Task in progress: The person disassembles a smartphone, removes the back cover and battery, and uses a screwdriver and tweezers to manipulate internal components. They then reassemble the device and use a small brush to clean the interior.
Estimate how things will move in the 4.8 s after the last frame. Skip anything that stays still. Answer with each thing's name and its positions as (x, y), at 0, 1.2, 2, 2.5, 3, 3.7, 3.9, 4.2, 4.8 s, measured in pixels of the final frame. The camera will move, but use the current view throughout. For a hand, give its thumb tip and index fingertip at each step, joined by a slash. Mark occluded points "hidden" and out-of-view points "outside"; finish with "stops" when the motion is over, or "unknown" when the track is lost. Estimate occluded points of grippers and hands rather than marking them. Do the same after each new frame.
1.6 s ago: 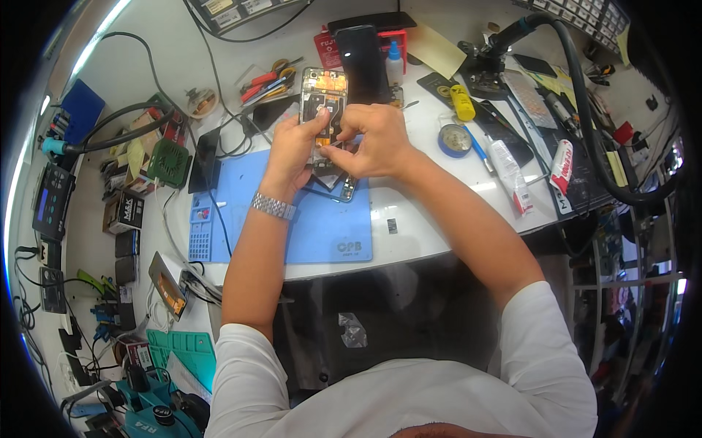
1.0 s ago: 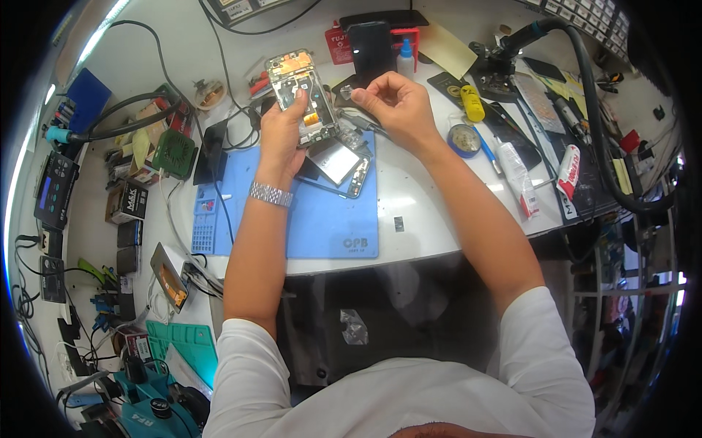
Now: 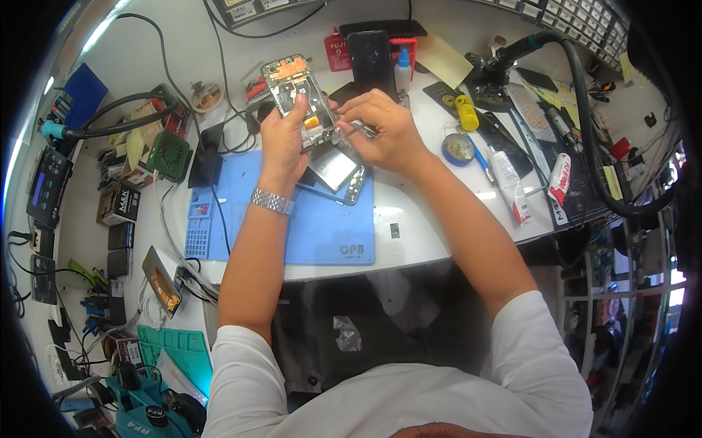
opened smartphone frame with screen: (301, 103) (313, 111) (310, 110) (290, 100) stops
thin metal pry tool: (363, 127) (353, 142) (353, 143) (384, 82) (405, 102) hidden hidden hidden hidden
left hand: (302, 93)/(314, 92) (290, 91)/(316, 92) (289, 89)/(320, 88) (262, 96)/(298, 80) stops
right hand: (346, 126)/(344, 117) (336, 149)/(328, 123) (337, 146)/(329, 125) (369, 89)/(368, 80) (381, 93)/(386, 101) (346, 84)/(395, 75) (349, 79)/(396, 73) (352, 77)/(399, 73) (383, 99)/(389, 95)

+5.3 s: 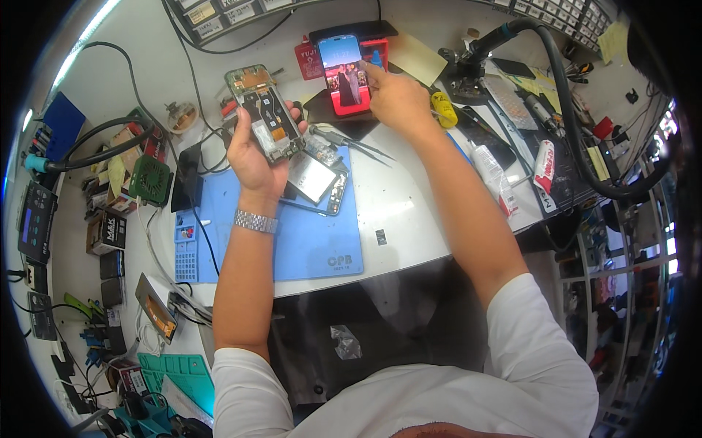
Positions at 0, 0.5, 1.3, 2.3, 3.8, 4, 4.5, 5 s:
thin metal pry tool: hidden hidden (395, 82) (407, 96) (416, 104) (416, 104) (363, 67) (355, 69)
right hand: (376, 92)/(363, 69) (361, 104)/(346, 94) (373, 80)/(374, 78) (384, 108)/(390, 106) (376, 107)/(385, 103) (378, 108)/(384, 105) (348, 68)/(347, 72) (335, 85)/(333, 80)

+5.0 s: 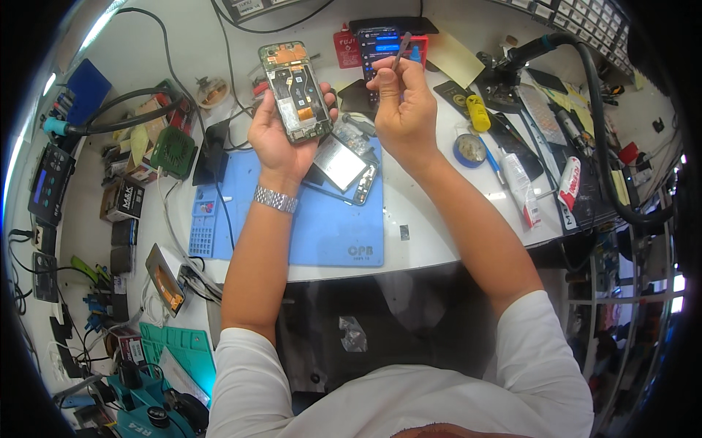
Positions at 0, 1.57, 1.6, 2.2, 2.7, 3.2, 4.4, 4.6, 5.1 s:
opened smartphone frame with screen: (296, 93) (296, 94) (297, 94) (311, 95) (287, 91) (311, 88) (328, 96) stops
thin metal pry tool: (396, 61) (351, 106) (352, 107) (363, 119) (363, 104) (417, 72) (418, 89) (428, 71) (420, 66)
left hand: (267, 92)/(305, 74) (271, 93)/(310, 75) (273, 94)/(311, 76) (297, 105)/(327, 80) (305, 91)/(299, 81) (328, 111)/(291, 79) (331, 123)/(308, 83) (333, 123)/(308, 83) (331, 122)/(316, 79)
right hand: (375, 74)/(373, 70) (349, 105)/(349, 101) (348, 110)/(348, 104) (345, 124)/(347, 118) (356, 95)/(353, 91) (404, 52)/(389, 62) (377, 78)/(389, 81) (386, 68)/(395, 71) (390, 66)/(396, 70)

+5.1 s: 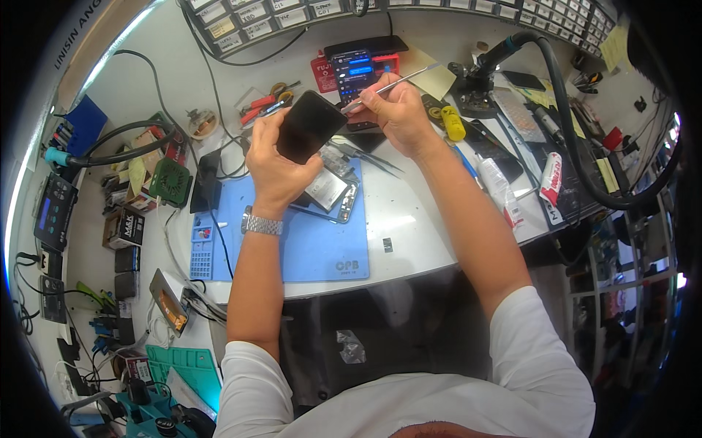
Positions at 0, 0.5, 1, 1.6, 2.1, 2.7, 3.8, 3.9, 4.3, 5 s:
opened smartphone frame with screen: (308, 127) (291, 131) (299, 134) (309, 139) (346, 215) (334, 209) (364, 201) (366, 204) (374, 205) (364, 206)
thin metal pry tool: (389, 87) (378, 91) (383, 95) (420, 92) (449, 200) (579, 374) (448, 239) (439, 250) (446, 267) (441, 181)
left hand: (311, 147)/(294, 108) (316, 140)/(276, 106) (314, 140)/(301, 118) (337, 147)/(315, 115) (373, 215)/(346, 189) (369, 201)/(333, 187) (407, 206)/(363, 187) (401, 205)/(365, 189) (398, 208)/(375, 191) (407, 208)/(378, 165)
right hand: (361, 90)/(367, 93) (340, 104)/(349, 101) (334, 112)/(344, 107) (352, 109)/(366, 105) (383, 211)/(391, 202) (579, 373)/(567, 320) (405, 222)/(415, 219) (405, 225)/(414, 226) (413, 230)/(414, 229) (360, 183)/(372, 173)

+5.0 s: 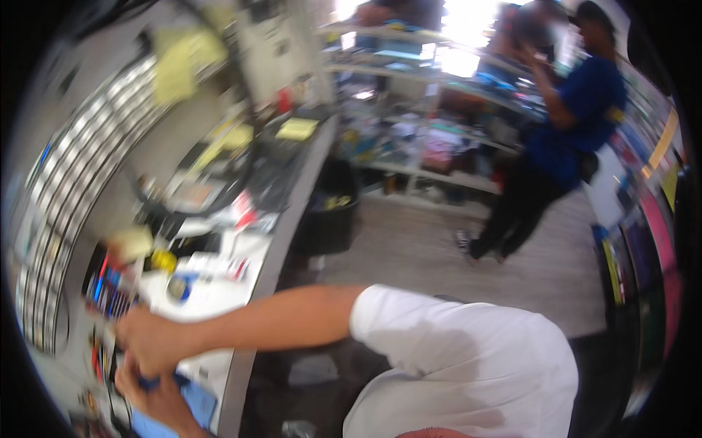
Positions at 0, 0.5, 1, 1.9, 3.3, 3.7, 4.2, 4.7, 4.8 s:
opened smartphone frame with screen: (148, 376) (150, 373) (152, 373) (150, 386) (150, 378) (145, 383) (155, 389) (128, 373) (119, 372)
thin metal pry tool: (149, 330) (119, 305) (121, 304) (141, 323) (179, 336) (178, 338) (186, 395) (115, 322) (110, 323)
left hand: (165, 354)/(131, 352) (160, 357)/(138, 362) (163, 359)/(141, 362) (157, 372)/(140, 381) (149, 367)/(129, 370) (155, 363)/(117, 372) (170, 363)/(123, 388) (116, 379)/(119, 356) (103, 370)/(113, 354)
right hand: (146, 362)/(145, 352) (132, 354)/(138, 341) (132, 350)/(140, 340) (145, 364)/(151, 358) (167, 367)/(175, 363) (162, 353)/(151, 349) (164, 376)/(152, 374) (108, 336)/(108, 335) (101, 338)/(102, 335)

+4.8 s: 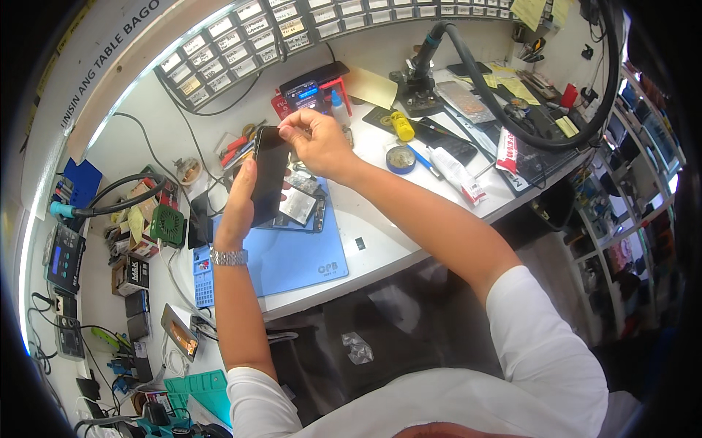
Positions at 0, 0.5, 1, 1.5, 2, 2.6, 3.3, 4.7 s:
opened smartphone frame with screen: (268, 175) (275, 180) (278, 192) (275, 196) stops
thin metal pry tool: (304, 130) (303, 161) (313, 163) (315, 165) (321, 158) stops
left hand: (254, 161)/(276, 155) (266, 167)/(279, 155) (279, 173)/(283, 160) (277, 172)/(285, 168) (279, 178)/(286, 181) stops
right hand: (279, 134)/(282, 133) (270, 167)/(289, 141) (279, 162)/(290, 148) (279, 163)/(287, 149) (282, 164)/(287, 152) stops

